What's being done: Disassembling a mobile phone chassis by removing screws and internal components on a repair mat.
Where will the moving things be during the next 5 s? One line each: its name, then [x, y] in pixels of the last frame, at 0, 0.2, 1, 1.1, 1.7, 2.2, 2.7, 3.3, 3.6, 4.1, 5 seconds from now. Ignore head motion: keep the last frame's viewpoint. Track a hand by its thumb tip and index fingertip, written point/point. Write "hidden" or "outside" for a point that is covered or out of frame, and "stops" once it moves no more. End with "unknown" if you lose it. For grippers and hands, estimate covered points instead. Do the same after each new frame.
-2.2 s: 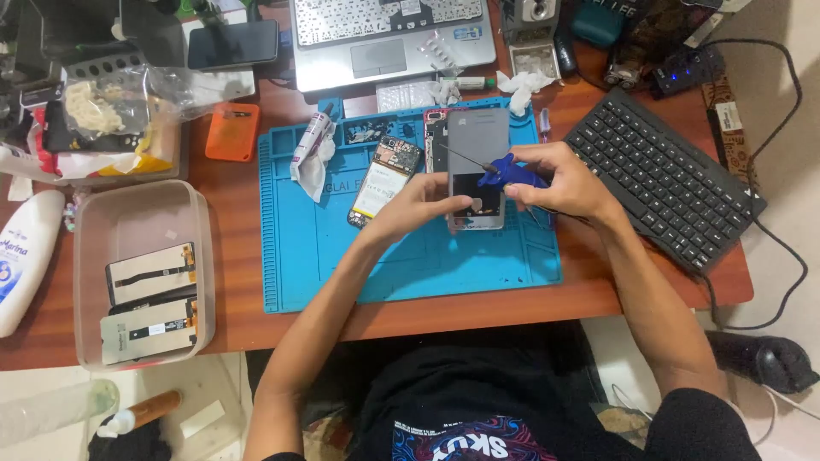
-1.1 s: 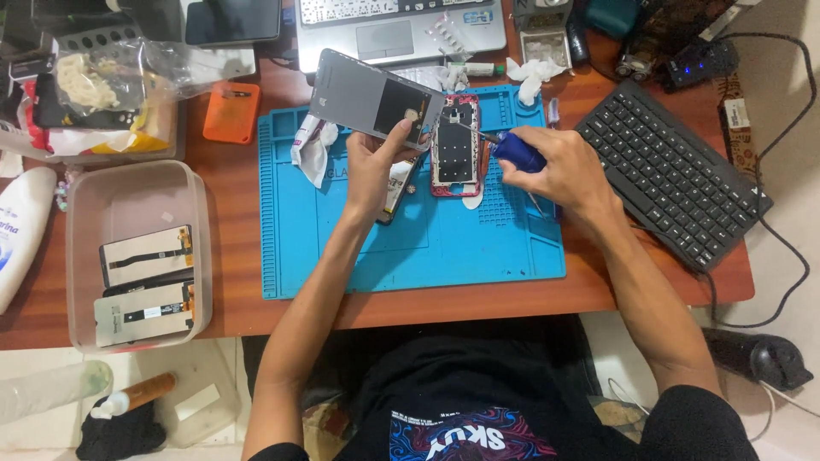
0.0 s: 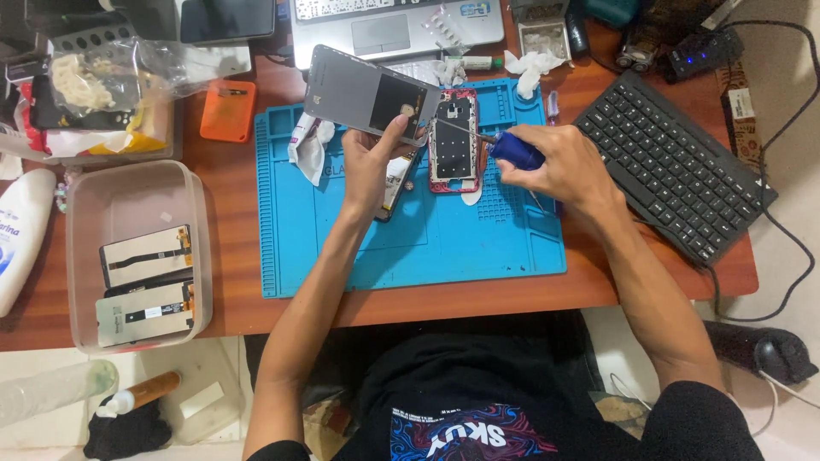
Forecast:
gray phone display panel: [372, 95] [371, 95] [372, 94] [372, 93] [369, 95] [368, 94] [369, 94] [366, 93] [363, 93] [365, 94] [351, 91]
left hand: [406, 121]/[400, 105] [405, 120]/[401, 104] [408, 121]/[403, 104] [408, 121]/[403, 103] [402, 125]/[398, 111] [403, 120]/[399, 105] [404, 119]/[400, 102] [402, 117]/[397, 101] [400, 117]/[397, 100] [401, 116]/[399, 102] [343, 128]/[350, 98]
right hand: [494, 164]/[505, 142] [492, 167]/[504, 143] [496, 167]/[507, 144] [494, 165]/[507, 141] [492, 170]/[504, 144] [492, 173]/[503, 148] [491, 172]/[503, 147] [491, 177]/[499, 152] [491, 173]/[501, 145] [492, 170]/[503, 143] [501, 147]/[517, 125]

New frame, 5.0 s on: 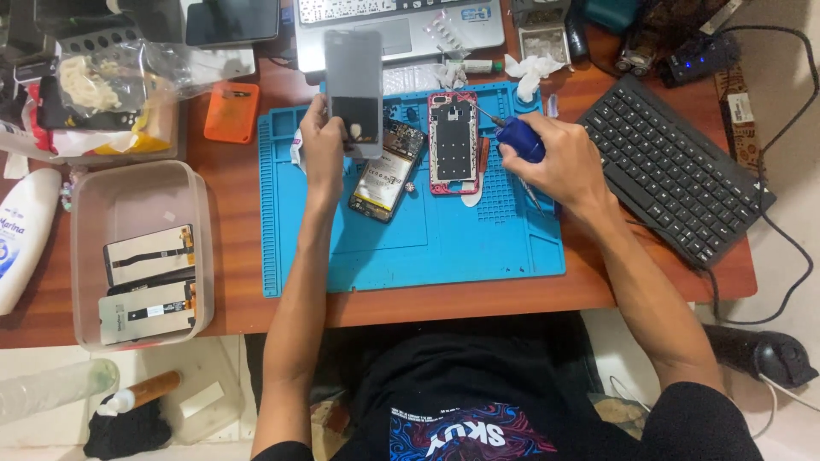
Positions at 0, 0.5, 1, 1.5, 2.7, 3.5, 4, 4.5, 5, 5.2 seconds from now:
gray phone display panel: [354, 93] [377, 131] [388, 122] [376, 138] stops
blue electric rotary tool: [521, 140] [525, 138] [519, 167] [516, 176] [512, 175] [505, 184] [518, 165] [519, 165] [520, 144] [521, 143]
red phone chassis: [454, 143] [454, 143] [454, 143] [454, 143] [465, 124] [445, 157] [434, 157] [427, 154] [400, 142] [404, 144]
left hand: [345, 129]/[352, 101] [340, 134]/[350, 128] [372, 127]/[364, 111] [439, 159]/[425, 155] [447, 144]/[441, 141] [445, 147]/[439, 115] [444, 151]/[439, 118] [442, 151]/[437, 123] [415, 134]/[412, 113] [409, 125]/[414, 114]
right hand: [501, 149]/[518, 127] [502, 145]/[519, 126] [495, 142]/[497, 155] [488, 156]/[483, 157] [483, 159]/[482, 152] [481, 177]/[472, 173] [496, 146]/[491, 152] [496, 145]/[491, 150] [498, 156]/[506, 139] [500, 154]/[507, 132]

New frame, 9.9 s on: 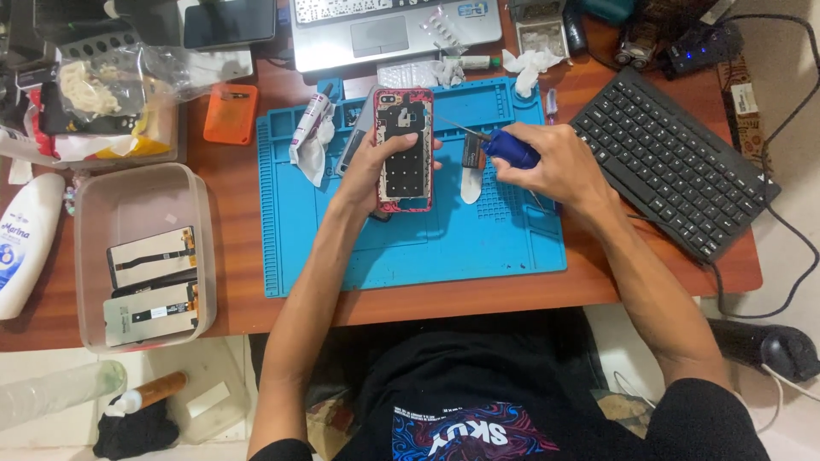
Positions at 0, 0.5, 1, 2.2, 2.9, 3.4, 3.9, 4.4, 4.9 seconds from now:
blue electric rotary tool: [514, 150] [513, 152] [511, 152] [505, 160] [506, 158] [506, 159] [516, 152] [510, 182] [511, 186]
red phone chassis: [405, 150] [400, 149] [398, 147] [397, 145] [397, 145] [399, 145] [409, 150] [455, 179] [470, 199]
left hand: [423, 137]/[421, 118] [421, 133]/[419, 118] [417, 131]/[415, 116] [416, 124]/[412, 108] [419, 126]/[412, 110] [418, 126]/[411, 109] [416, 134]/[415, 123] [460, 175]/[462, 127] [432, 161]/[436, 149]
right hand: [493, 162]/[500, 142] [491, 165]/[497, 142] [492, 164]/[496, 142] [485, 174]/[493, 152] [487, 173]/[494, 150] [487, 175]/[494, 151] [498, 157]/[493, 152] [490, 179]/[471, 163] [490, 189]/[478, 183]

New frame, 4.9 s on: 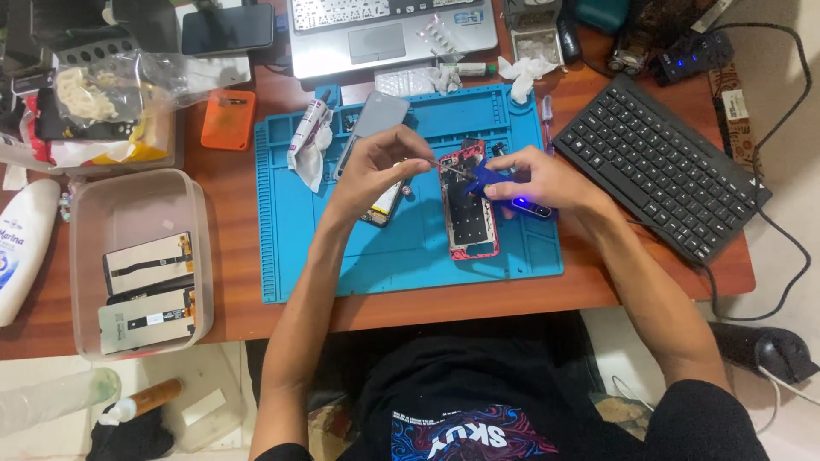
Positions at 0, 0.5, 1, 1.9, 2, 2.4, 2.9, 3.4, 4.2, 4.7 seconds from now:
gray phone display panel: [374, 128] [374, 128] [374, 128] [374, 128] [374, 128] [374, 128] [374, 128] [374, 128] [389, 142] [393, 148]
blue electric rotary tool: [507, 191] [507, 188] [499, 191] [551, 160] [535, 165] [521, 176] [515, 182] [513, 179] [518, 170] [518, 169]
red phone chassis: [468, 204] [473, 201] [467, 204] [503, 175] [493, 178] [483, 188] [482, 196] [482, 194] [487, 180] [485, 180]
left hand: [430, 166]/[434, 155] [420, 162]/[415, 156] [405, 169]/[398, 174] [332, 115]/[327, 118] [343, 117]/[336, 117] [354, 108]/[361, 89] [428, 157]/[426, 147] [423, 154]/[411, 134] [406, 161]/[378, 117] [411, 164]/[387, 109]
right hand: [487, 194]/[475, 188] [491, 194]/[477, 187] [485, 195]/[474, 188] [535, 156]/[514, 156] [519, 165]/[503, 167] [502, 179]/[491, 178] [501, 189]/[489, 182] [501, 188]/[491, 180] [507, 174]/[500, 167] [507, 177]/[499, 171]

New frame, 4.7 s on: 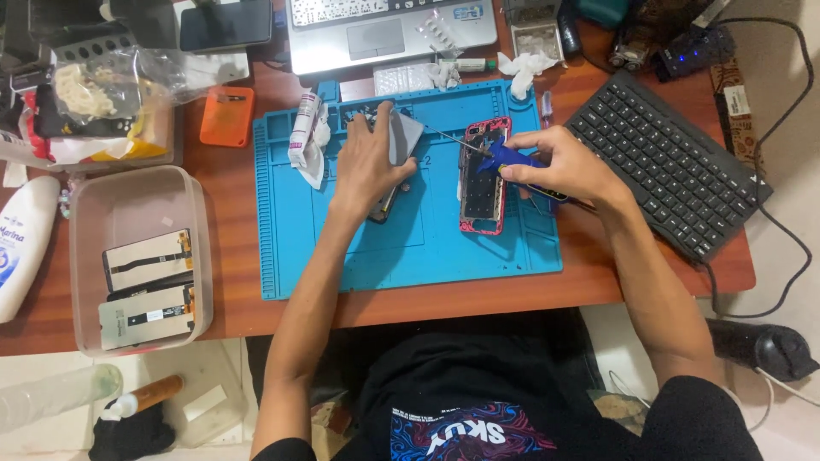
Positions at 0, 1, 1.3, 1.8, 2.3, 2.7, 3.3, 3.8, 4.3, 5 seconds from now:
gray phone display panel: [391, 143] [363, 154] stops
blue electric rotary tool: [518, 165] [520, 163] [523, 161] [524, 162] [515, 190] [547, 147] [540, 147] [526, 168] [515, 144] [509, 145]
red phone chassis: [484, 177] [486, 173] [489, 171] [490, 173] [489, 218] [451, 145] [470, 111] [457, 163] [426, 141] [427, 152]
small silver camera module: [405, 187] [406, 186] [409, 182] [425, 155] [446, 119] hidden hidden hidden hidden hidden
left hand: [411, 161]/[386, 105] [402, 196]/[408, 179] [407, 188]/[409, 178] [427, 117]/[440, 114] [483, 187]/[505, 148] [422, 133]/[415, 96] [442, 139]/[421, 114] [445, 149]/[464, 120] [401, 113]/[450, 115] [408, 123]/[450, 111]
right hand: [507, 174]/[498, 167] [507, 168]/[500, 157] [511, 166]/[502, 160] [505, 169]/[505, 169] [511, 202]/[502, 197] [528, 142]/[508, 132] [530, 132]/[510, 131] [513, 170]/[497, 157] [497, 159]/[501, 141] [490, 154]/[499, 132]

